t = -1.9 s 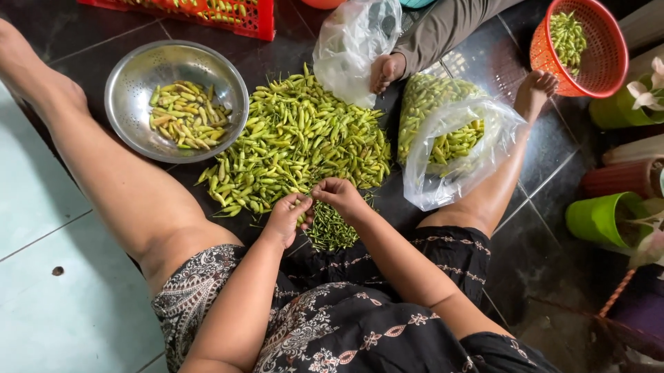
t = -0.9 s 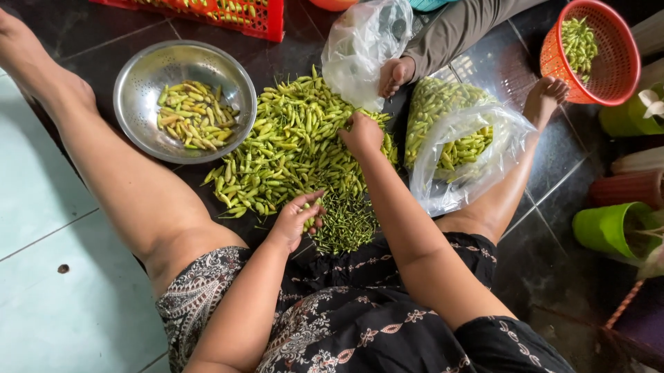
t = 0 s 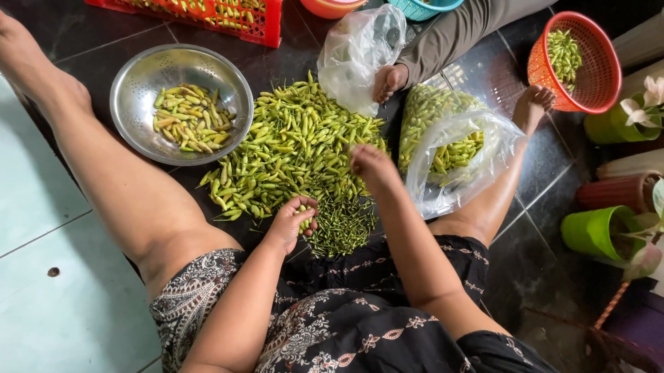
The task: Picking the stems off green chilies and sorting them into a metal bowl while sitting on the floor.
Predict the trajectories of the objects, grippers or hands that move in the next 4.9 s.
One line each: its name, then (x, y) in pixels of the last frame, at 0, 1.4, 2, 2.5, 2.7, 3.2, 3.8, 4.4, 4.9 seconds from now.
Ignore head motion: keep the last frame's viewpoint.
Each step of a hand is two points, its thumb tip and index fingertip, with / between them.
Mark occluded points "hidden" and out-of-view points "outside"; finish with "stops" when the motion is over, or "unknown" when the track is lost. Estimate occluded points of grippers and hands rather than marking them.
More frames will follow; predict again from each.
green chili: hidden hidden (353, 162) (322, 214) (321, 215) (321, 215) hidden hidden hidden
green chili: hidden hidden hidden hidden hidden hidden hidden (307, 129) (311, 200)
left hand: (315, 209)/(315, 202) (309, 205)/(314, 208) (318, 210)/(317, 203) (325, 218)/(320, 217) (327, 219)/(321, 218) (321, 215)/(321, 208) (317, 224)/(319, 214) (317, 216)/(314, 210) (305, 200)/(302, 199)
right hand: (352, 152)/(351, 151) (361, 135)/(363, 144) (354, 149)/(355, 142) (326, 212)/(328, 211) (326, 209)/(328, 212) (343, 165)/(343, 167) (312, 130)/(314, 128) (308, 136)/(316, 136) (321, 203)/(322, 196)

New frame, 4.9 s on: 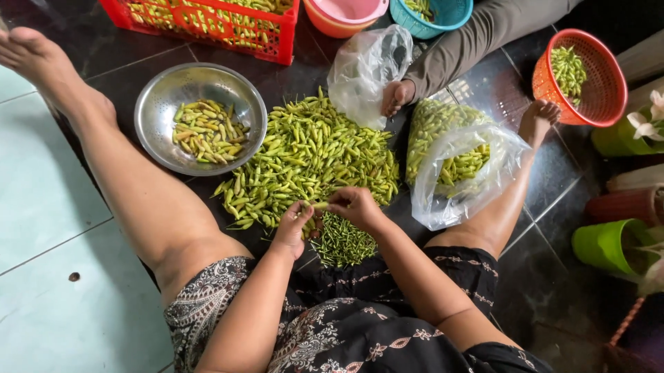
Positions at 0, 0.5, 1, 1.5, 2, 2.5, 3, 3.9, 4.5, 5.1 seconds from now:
handful of green chilies: (308, 222) (310, 221) (306, 227) (431, 192) hidden hidden hidden hidden hidden hidden
yellowish green chili: hidden hidden hidden hidden hidden hidden hidden hidden (304, 198) (316, 205)
left hand: (313, 206)/(310, 205) (322, 210)/(316, 211) (312, 216)/(305, 214) (437, 173)/(432, 175) (364, 142)/(374, 141) (249, 188)/(253, 185) (257, 187)/(261, 188) (297, 195)/(297, 188) (311, 204)/(307, 189) (321, 210)/(317, 210)
right hand: (328, 208)/(329, 202) (330, 208)/(334, 213) (353, 238)/(351, 213) (362, 258)/(368, 243) (365, 242)/(370, 240) (335, 214)/(335, 210) (308, 177)/(305, 175) (309, 189)/(313, 185) (314, 199)/(311, 195) (323, 194)/(328, 203)

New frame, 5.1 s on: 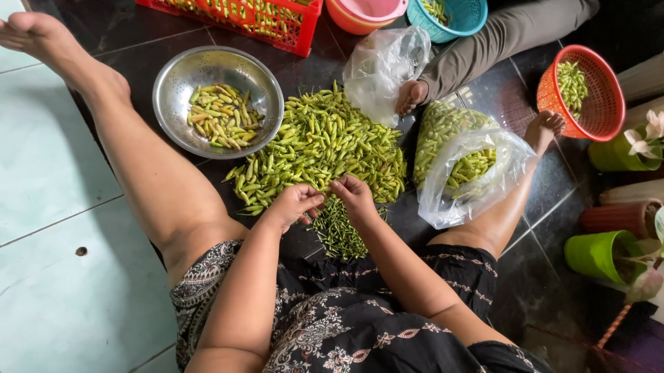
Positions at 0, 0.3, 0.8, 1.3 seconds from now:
yellowish green chili: (321, 193) (316, 198) (264, 141) hidden
left hand: (325, 198)/(321, 198) (323, 201)/(319, 205) (269, 155)/(268, 149) (259, 150)/(260, 152)
right hand: (329, 181)/(333, 191) (327, 185)/(331, 195) (359, 186)/(362, 193) (321, 191)/(324, 184)

